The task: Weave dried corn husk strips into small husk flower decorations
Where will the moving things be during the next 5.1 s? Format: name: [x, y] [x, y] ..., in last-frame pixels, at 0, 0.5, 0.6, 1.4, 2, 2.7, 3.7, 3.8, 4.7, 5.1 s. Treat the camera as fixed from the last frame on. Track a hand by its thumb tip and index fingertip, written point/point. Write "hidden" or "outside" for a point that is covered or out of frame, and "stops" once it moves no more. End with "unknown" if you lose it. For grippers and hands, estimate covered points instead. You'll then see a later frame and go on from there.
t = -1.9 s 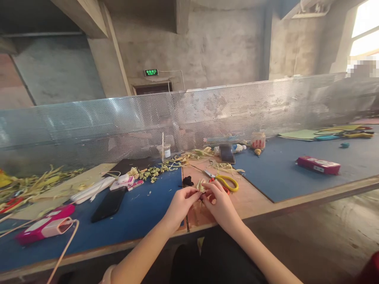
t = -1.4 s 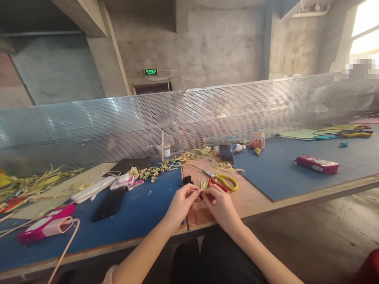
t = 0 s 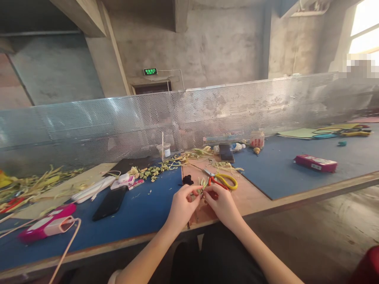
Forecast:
bundle of pale green corn husk strips: [203, 189] [202, 188] [202, 188] [202, 189] [202, 189] [202, 188] [204, 188] [204, 188] [202, 170] [210, 171]
left hand: [199, 196]/[203, 188] [199, 195]/[202, 195] [199, 195]/[201, 195] [200, 194]/[203, 194] [200, 195]/[204, 193] [199, 192]/[203, 196] [196, 187]/[195, 194] [198, 187]/[196, 193] [193, 166]/[193, 167] [194, 173]/[199, 178]
right hand: [206, 193]/[203, 196] [205, 193]/[202, 196] [205, 194]/[202, 196] [205, 196]/[202, 197] [204, 193]/[204, 197] [208, 194]/[201, 197] [219, 197]/[214, 200] [218, 197]/[213, 200] [209, 167]/[208, 168] [220, 168]/[214, 172]

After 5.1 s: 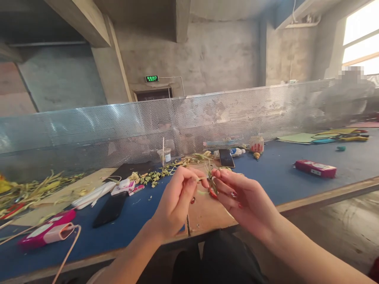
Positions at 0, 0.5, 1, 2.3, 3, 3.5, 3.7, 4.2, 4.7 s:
bundle of pale green corn husk strips: [210, 178] [217, 206] [213, 207] [204, 200] [203, 203] [204, 203] [204, 203] [205, 203] [205, 206]
left hand: [195, 180]/[200, 185] [197, 181]/[203, 181] [199, 183]/[202, 185] [198, 180]/[196, 177] [199, 183]/[203, 182] [201, 182]/[200, 180] [201, 182]/[199, 179] [200, 182]/[194, 177] [199, 182]/[195, 177]
right hand: [221, 176]/[215, 179] [212, 177]/[211, 177] [203, 188]/[199, 187] [202, 182]/[200, 182] [204, 185]/[201, 177] [204, 185]/[200, 184] [204, 184]/[200, 186] stops

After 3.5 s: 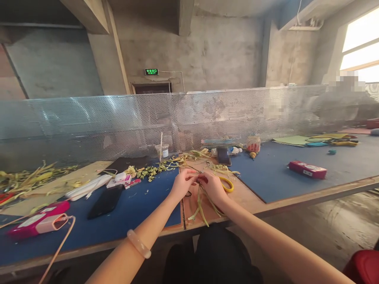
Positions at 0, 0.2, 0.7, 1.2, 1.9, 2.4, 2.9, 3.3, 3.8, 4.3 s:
left hand: [198, 177]/[197, 175] [198, 177]/[195, 174] [197, 177]/[191, 172] [196, 177]/[192, 172] [131, 182]/[118, 170] [148, 180]/[139, 170] [203, 181]/[206, 175] [199, 181]/[203, 175] [199, 180]/[201, 179] [197, 176]/[198, 174]

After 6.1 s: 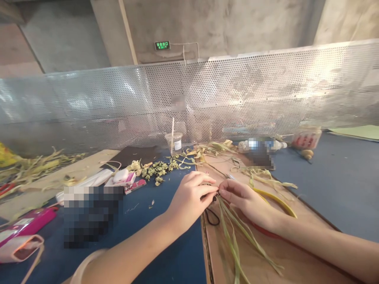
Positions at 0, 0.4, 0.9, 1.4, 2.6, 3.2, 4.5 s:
bundle of pale green corn husk strips: [231, 221] [235, 226] [235, 226] [236, 222] [244, 227] [240, 226] [242, 231]
left hand: [215, 192]/[221, 193] [215, 195]/[217, 197] [215, 193]/[218, 197] [219, 195]/[221, 195] [222, 202]/[225, 209] [219, 204]/[221, 213] [229, 201]/[226, 217]
right hand: [221, 191]/[221, 197] [222, 192]/[223, 199] [222, 194]/[222, 198] [221, 190]/[222, 195] [237, 193]/[238, 196] [242, 195]/[240, 201] [235, 195]/[238, 203]

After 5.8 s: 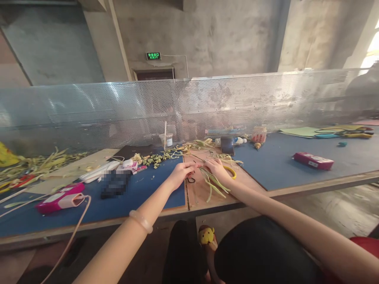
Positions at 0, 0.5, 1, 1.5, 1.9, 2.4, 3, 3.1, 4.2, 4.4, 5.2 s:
bundle of pale green corn husk strips: [210, 178] [209, 180] [203, 174] [191, 173] [198, 173] [201, 172] [198, 174] [198, 173] [197, 176] stops
left hand: [197, 167]/[201, 166] [197, 168]/[200, 167] [194, 163]/[195, 162] [185, 156]/[186, 161] [191, 162]/[189, 161] [189, 160]/[188, 160] [189, 160]/[188, 158] [189, 160]/[188, 159] [190, 160]/[190, 159] [189, 160]/[190, 159] [191, 164]/[193, 163]
right hand: [204, 168]/[204, 171] [207, 172]/[204, 173] [201, 160]/[201, 163] [193, 166]/[191, 162] [192, 162]/[191, 161] [193, 160]/[191, 161] [193, 162]/[191, 162] [193, 162]/[191, 162] [194, 161]/[193, 160] stops

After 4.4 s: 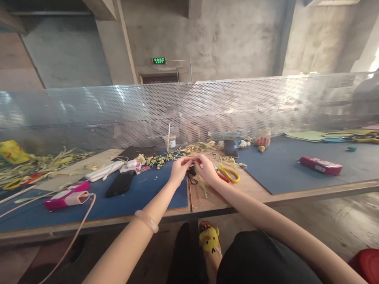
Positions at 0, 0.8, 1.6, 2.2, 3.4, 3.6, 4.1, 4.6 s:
bundle of pale green corn husk strips: [201, 178] [201, 179] [201, 181] [201, 180] [201, 179] [199, 178] [195, 180] [192, 182]

